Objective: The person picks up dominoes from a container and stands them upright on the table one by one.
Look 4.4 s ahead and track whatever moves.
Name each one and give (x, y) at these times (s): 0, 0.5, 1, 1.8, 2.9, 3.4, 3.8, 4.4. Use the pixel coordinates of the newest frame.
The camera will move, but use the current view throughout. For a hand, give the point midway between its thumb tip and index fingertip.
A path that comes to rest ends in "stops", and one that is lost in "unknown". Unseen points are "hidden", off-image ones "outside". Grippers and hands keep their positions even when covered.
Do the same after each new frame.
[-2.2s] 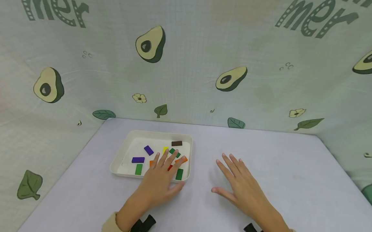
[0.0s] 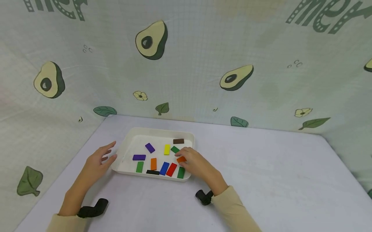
orange domino: (182, 159) (181, 159) (181, 162) (181, 162) (188, 149) (190, 150) (192, 150) (201, 145)
right hand: (178, 163) (177, 163) (177, 165) (178, 166) (184, 152) (190, 150) (192, 149) (202, 144)

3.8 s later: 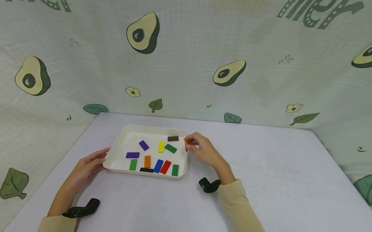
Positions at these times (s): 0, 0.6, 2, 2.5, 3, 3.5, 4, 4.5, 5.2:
orange domino: (186, 146) (194, 141) (203, 142) stops
right hand: (186, 145) (195, 141) (205, 142) (205, 142) (205, 141) (205, 141) (203, 138) (192, 140) (172, 156)

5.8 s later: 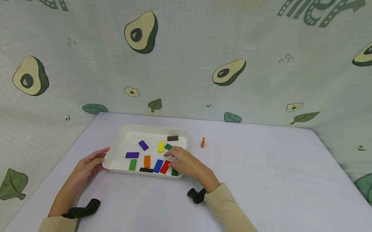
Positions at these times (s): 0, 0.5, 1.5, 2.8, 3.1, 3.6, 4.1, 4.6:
red domino: (165, 167) (165, 167) (165, 168) (165, 168) (165, 167) (165, 166) (164, 163) (171, 160)
right hand: (166, 163) (165, 166) (165, 170) (166, 171) (165, 170) (165, 170) (166, 168) (171, 163)

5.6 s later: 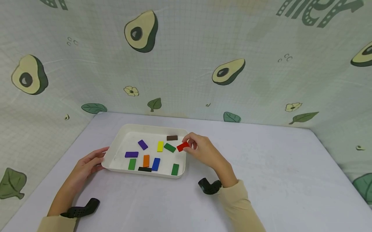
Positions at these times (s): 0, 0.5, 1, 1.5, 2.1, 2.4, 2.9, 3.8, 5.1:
red domino: (183, 146) (192, 140) (202, 136) (207, 135) (213, 136) (214, 136) (216, 139) (216, 143) (215, 143)
right hand: (184, 148) (194, 140) (204, 136) (210, 135) (214, 136) (215, 137) (217, 139) stops

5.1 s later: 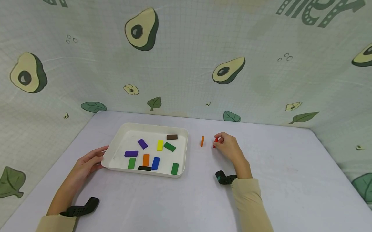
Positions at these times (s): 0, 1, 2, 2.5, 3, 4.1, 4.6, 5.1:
right hand: (217, 142) (211, 138) (175, 161) (173, 165) (175, 168) (172, 170) stops

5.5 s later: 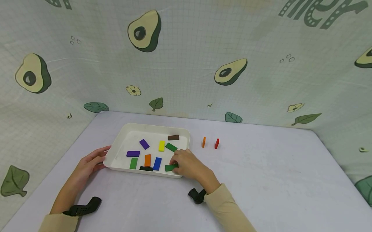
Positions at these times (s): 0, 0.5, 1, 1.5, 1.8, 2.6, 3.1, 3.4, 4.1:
green domino: (171, 168) (172, 166) (171, 163) (171, 159) (173, 156) (182, 149) (193, 141) (207, 135) (228, 137)
right hand: (172, 171) (172, 169) (172, 167) (172, 162) (172, 159) (179, 151) (193, 143) (206, 137) (229, 138)

